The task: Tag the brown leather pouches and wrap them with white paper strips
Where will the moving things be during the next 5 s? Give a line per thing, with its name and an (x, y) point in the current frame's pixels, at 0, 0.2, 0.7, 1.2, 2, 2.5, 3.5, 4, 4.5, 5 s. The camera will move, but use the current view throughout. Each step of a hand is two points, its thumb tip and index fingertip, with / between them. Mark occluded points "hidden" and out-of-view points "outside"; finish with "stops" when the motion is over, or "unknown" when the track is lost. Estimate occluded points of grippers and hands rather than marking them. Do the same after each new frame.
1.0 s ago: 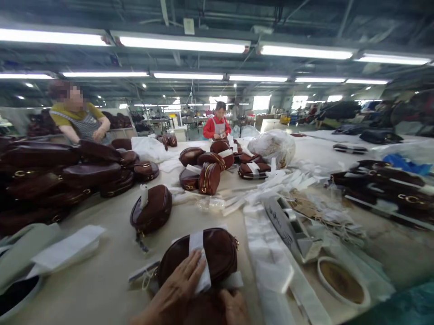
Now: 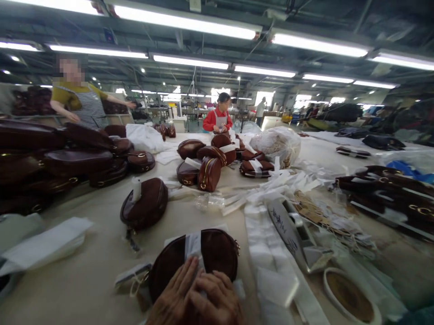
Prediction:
white paper wrapping band: (193, 251) (193, 251) (195, 247) (195, 266) (195, 264) (198, 258) (200, 260) stops
right hand: (202, 297)/(192, 291) (205, 302)/(191, 304) (203, 262)/(195, 252) (195, 246)/(190, 246) (197, 273)/(192, 282) (209, 290)/(198, 297) (216, 305)/(199, 306) (234, 302)/(219, 303) (237, 314)/(221, 308) outside

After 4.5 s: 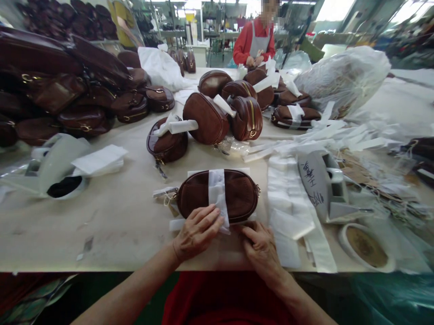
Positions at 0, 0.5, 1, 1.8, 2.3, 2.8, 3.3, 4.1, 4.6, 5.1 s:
left hand: (213, 228)/(223, 222) (216, 224)/(223, 218) (221, 226)/(229, 220) (221, 233)/(227, 225) (221, 229)/(226, 228) (219, 234)/(223, 228) (215, 219)/(221, 220) (218, 236)/(228, 224) (220, 233)/(229, 224) (214, 232)/(232, 223)
right hand: (247, 236)/(233, 230) (230, 241)/(223, 247) (232, 254)/(221, 255) (237, 247)/(222, 242) (232, 250)/(221, 247) (230, 219)/(223, 221) (228, 217)/(222, 220) (226, 208)/(228, 220) (300, 198)/(301, 195) (354, 194)/(355, 206)

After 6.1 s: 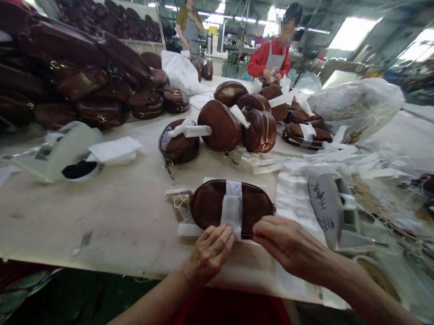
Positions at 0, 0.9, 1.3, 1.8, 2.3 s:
brown oval leather pouch: (232, 207) (232, 207) (232, 207) (236, 208) (241, 205)
white paper wrapping band: (232, 209) (233, 204) (234, 210) (236, 210) (241, 206)
left hand: (228, 248)/(236, 238) (225, 244)/(232, 240) (213, 238)/(219, 231) (195, 223)/(190, 211) (202, 219)/(197, 208)
right hand: (258, 238)/(261, 248) (237, 239)/(226, 229) (260, 268)/(248, 255) (269, 234)/(268, 234) (270, 217)/(277, 216)

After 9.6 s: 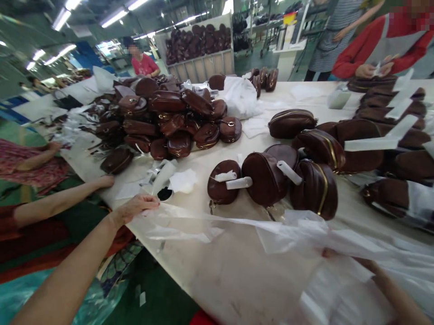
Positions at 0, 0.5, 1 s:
bunch of translucent white paper strips: (298, 237) (290, 245) (284, 252)
thin white paper strip: (183, 224) (142, 228) (175, 230)
left hand: (161, 206)/(157, 208) (99, 217)/(92, 223) (166, 248)/(166, 243)

